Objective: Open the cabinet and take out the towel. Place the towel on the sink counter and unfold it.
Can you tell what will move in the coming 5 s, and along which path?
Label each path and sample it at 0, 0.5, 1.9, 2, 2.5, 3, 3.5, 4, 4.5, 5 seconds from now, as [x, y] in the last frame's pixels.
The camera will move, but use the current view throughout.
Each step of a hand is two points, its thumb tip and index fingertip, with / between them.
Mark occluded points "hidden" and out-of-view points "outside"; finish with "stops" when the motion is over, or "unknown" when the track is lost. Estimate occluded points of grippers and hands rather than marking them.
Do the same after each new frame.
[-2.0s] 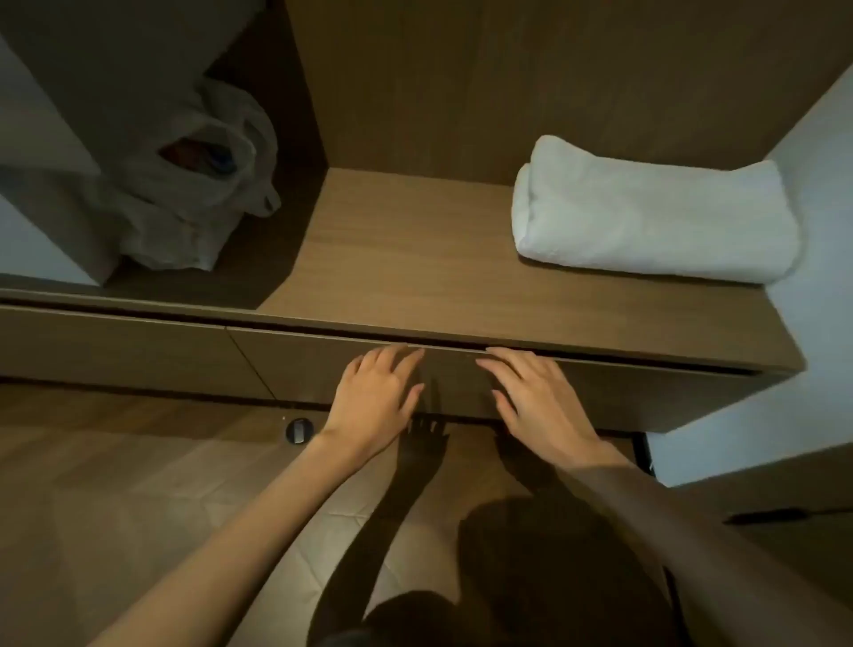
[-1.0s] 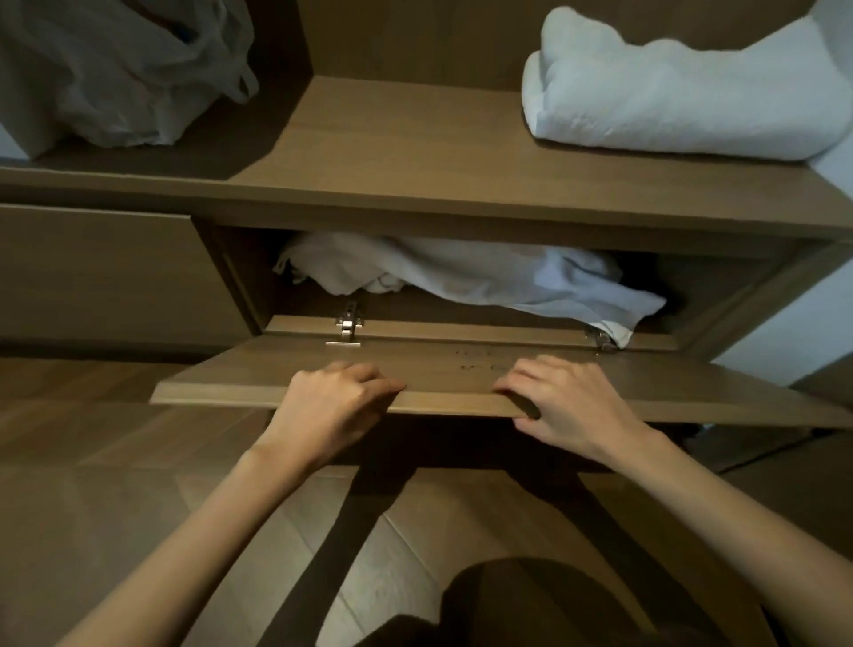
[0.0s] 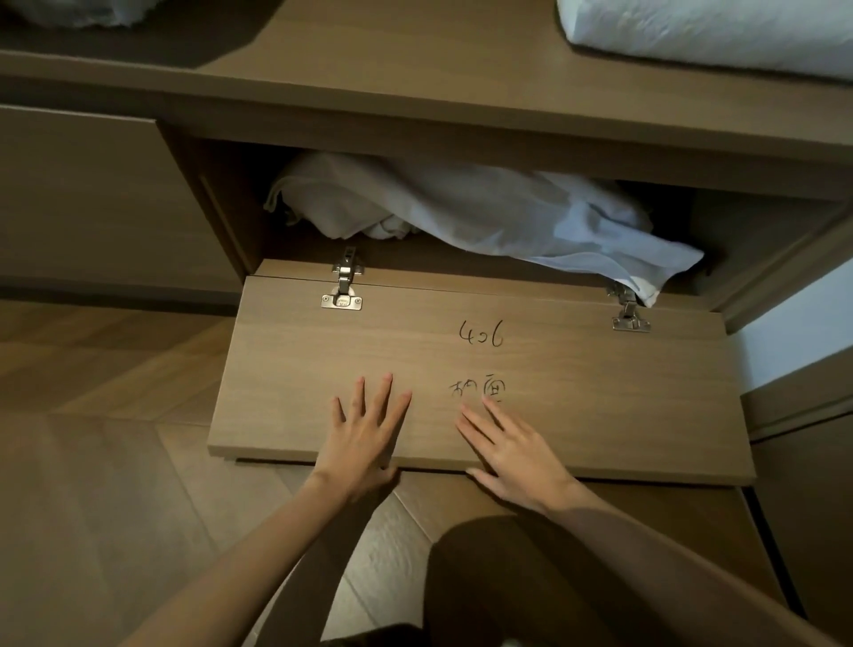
wooden drop-down cabinet door: [482, 378] outside stops
white hand towel: [486, 216] [486, 216] [465, 244] [459, 243] [500, 143] hidden hidden hidden hidden hidden
left hand: [396, 478]/[402, 390] [427, 345]/[415, 303] [449, 264]/[450, 265] [433, 268]/[432, 264] outside/[351, 8] unknown
right hand: [471, 477]/[461, 423] [477, 275]/[472, 248] [503, 243]/[497, 237] [537, 217]/[530, 215] outside unknown

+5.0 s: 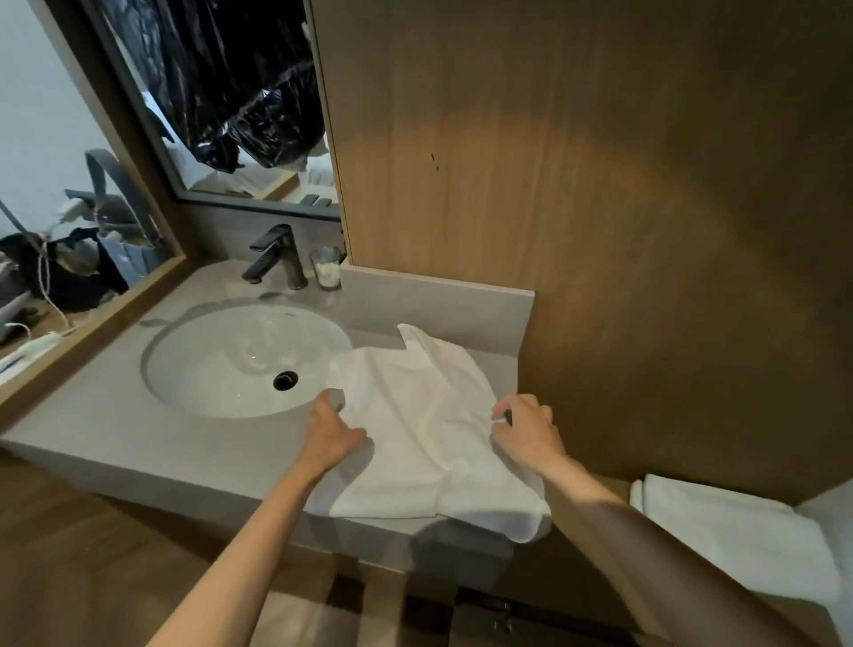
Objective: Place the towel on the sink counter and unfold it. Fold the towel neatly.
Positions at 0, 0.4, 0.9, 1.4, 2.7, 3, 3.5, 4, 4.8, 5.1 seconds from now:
white hand towel: [426, 434] [413, 445] [413, 453] [402, 472] [372, 506] [390, 442] [409, 457] [421, 445] stops
left hand: [361, 434]/[327, 392] [370, 369]/[338, 374] [359, 359]/[348, 354] [336, 364]/[347, 355] [309, 381]/[310, 368] [322, 323]/[318, 325] [338, 348]/[337, 355] [347, 365]/[343, 340] [412, 367]/[411, 345] [429, 407]/[432, 380]
right hand: [499, 421]/[494, 408] [437, 381]/[458, 365] [446, 368]/[447, 371] [486, 401]/[494, 411] [490, 412]/[495, 434] [538, 365]/[536, 381] [539, 372]/[542, 382] [530, 384]/[536, 384] [462, 377]/[477, 355] [458, 374]/[474, 354]

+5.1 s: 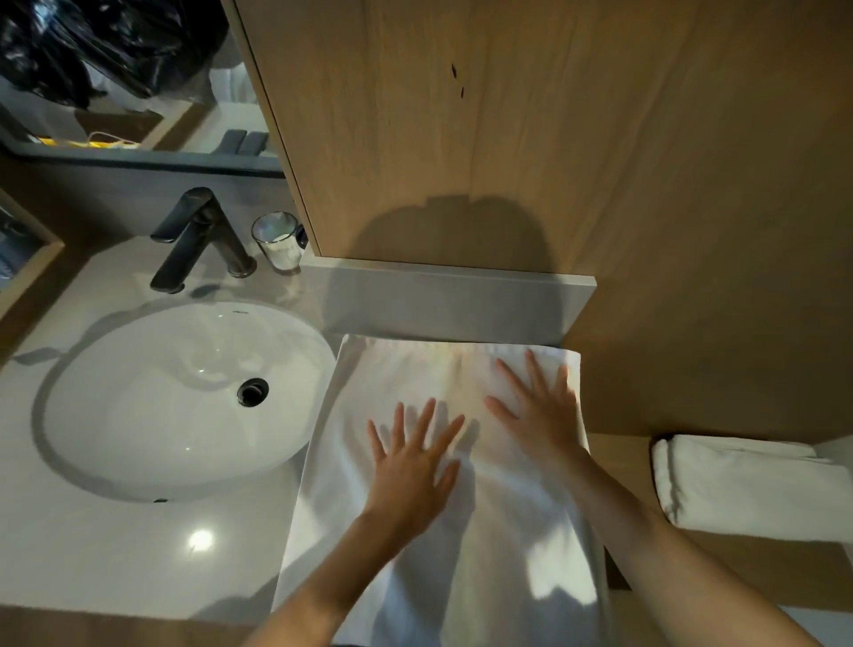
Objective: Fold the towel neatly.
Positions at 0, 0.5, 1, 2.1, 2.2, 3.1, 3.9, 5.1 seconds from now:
white hand towel: [446, 494] [446, 494] [446, 494] [444, 509] [447, 510] [446, 516] [462, 541] outside
left hand: [462, 459]/[457, 412] [451, 489]/[449, 443] [447, 492]/[449, 442] [293, 587]/[284, 591] [294, 584]/[284, 589] [288, 593]/[273, 615] [275, 599]/[265, 617] outside
right hand: [489, 394]/[501, 356] [482, 462]/[471, 421] [551, 547]/[554, 495] [449, 593]/[448, 534] [483, 580]/[468, 542] [610, 642]/outside outside outside

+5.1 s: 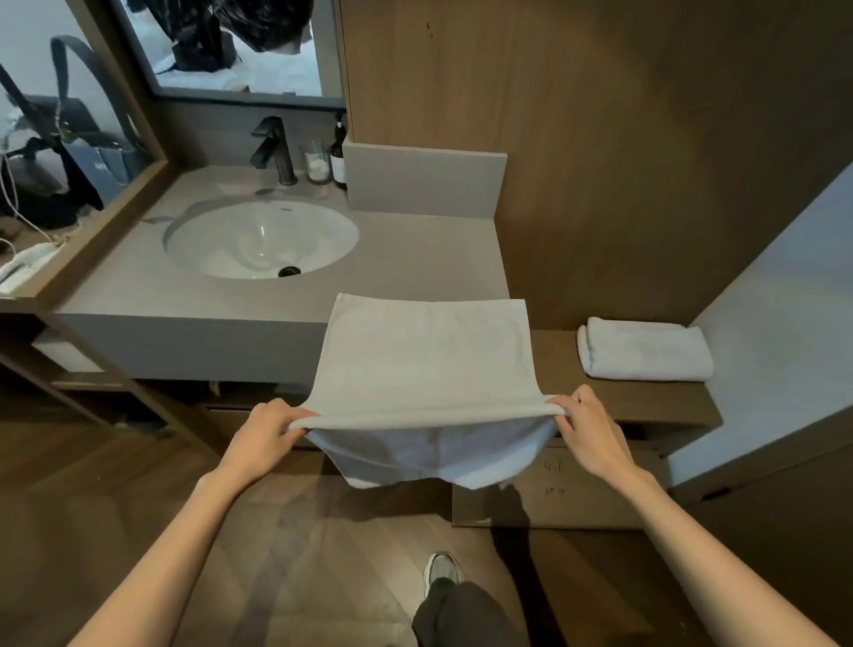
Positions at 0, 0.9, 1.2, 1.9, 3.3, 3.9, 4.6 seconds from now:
white hand towel: [429, 394] [415, 308] [421, 275] [427, 274] [427, 273] [427, 256] [426, 263]
left hand: [310, 426]/[330, 414] [310, 252]/[299, 272] [331, 202]/[319, 213] [352, 208]/[344, 213] [342, 284]/[332, 294] [338, 241]/[332, 250] [343, 275]/[336, 267]
right hand: [556, 409]/[545, 401] [535, 262]/[534, 274] [521, 204]/[518, 213] [502, 221]/[511, 219] [513, 303]/[526, 311] [522, 256]/[527, 265] [509, 289]/[516, 293]

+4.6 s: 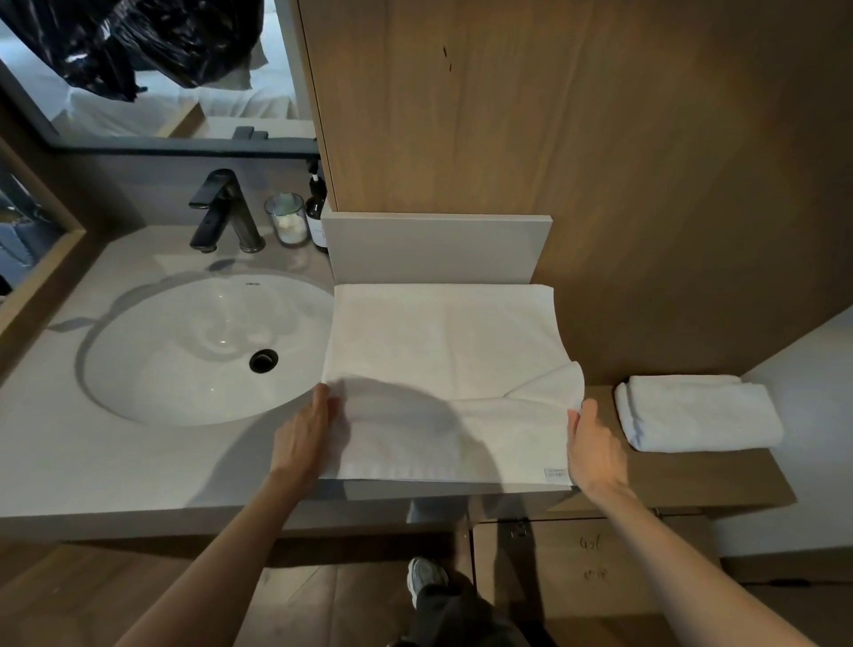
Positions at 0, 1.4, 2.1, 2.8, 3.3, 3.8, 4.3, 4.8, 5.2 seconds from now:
white hand towel: [449, 384] [476, 413] outside [451, 518] [428, 435] [440, 398] stops
left hand: [333, 411]/[322, 397] [330, 422]/[351, 391] [480, 621]/[437, 584] [315, 412]/[309, 424] [329, 313]/[283, 332] [354, 286]/[330, 313] [422, 324]/[424, 311] [388, 330]/[382, 307] [429, 383]/[422, 358]
right hand: [567, 416]/[577, 422] [617, 402]/[605, 372] [841, 565]/[806, 552] [618, 414]/[615, 412] [564, 322]/[565, 325] [536, 293]/[536, 295] [448, 331]/[441, 314] [493, 328]/[488, 310] [444, 373]/[438, 355]

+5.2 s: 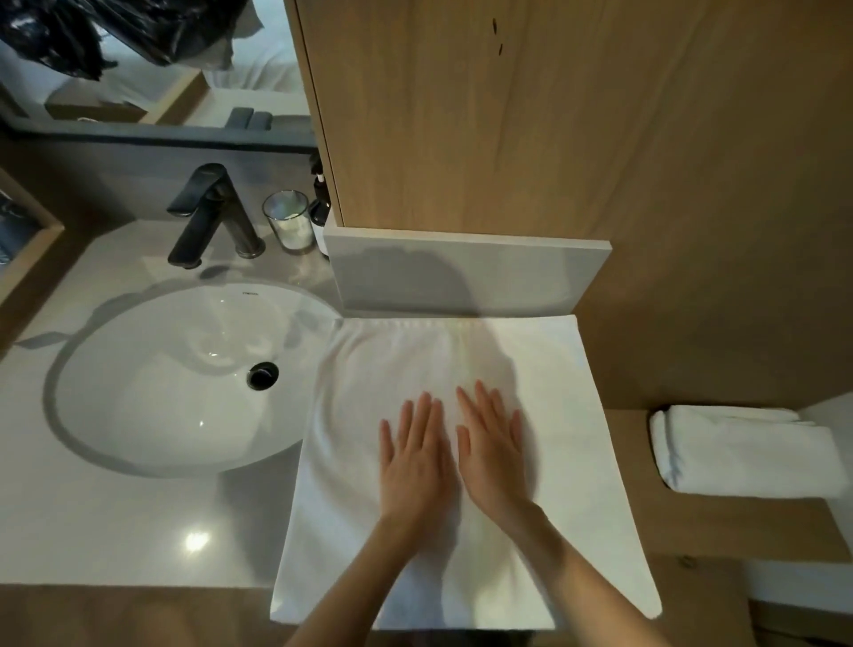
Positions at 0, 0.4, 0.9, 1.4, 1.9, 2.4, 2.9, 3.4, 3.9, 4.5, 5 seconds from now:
white hand towel: [460, 460] [460, 460] [460, 460] [460, 460] [460, 460] [446, 458] [450, 461] [445, 433] [449, 421] stops
left hand: [444, 442]/[437, 405] [372, 448]/[358, 403] [406, 526]/[401, 474] outside/[420, 550] [309, 606]/[383, 574] [251, 554]/[261, 552] [260, 415]/[270, 431] [313, 351]/[315, 367] [318, 337]/[316, 357] [423, 405]/[430, 377] [395, 404]/[392, 363]
right hand: [463, 427]/[457, 399] [546, 452]/[540, 412] [490, 514]/[488, 466] [470, 618]/[472, 533] [603, 623]/[515, 563] [629, 593]/[633, 577] [649, 476]/[642, 473] [596, 386]/[592, 406] [595, 374]/[596, 392] [472, 404]/[467, 372] [509, 421]/[520, 379]

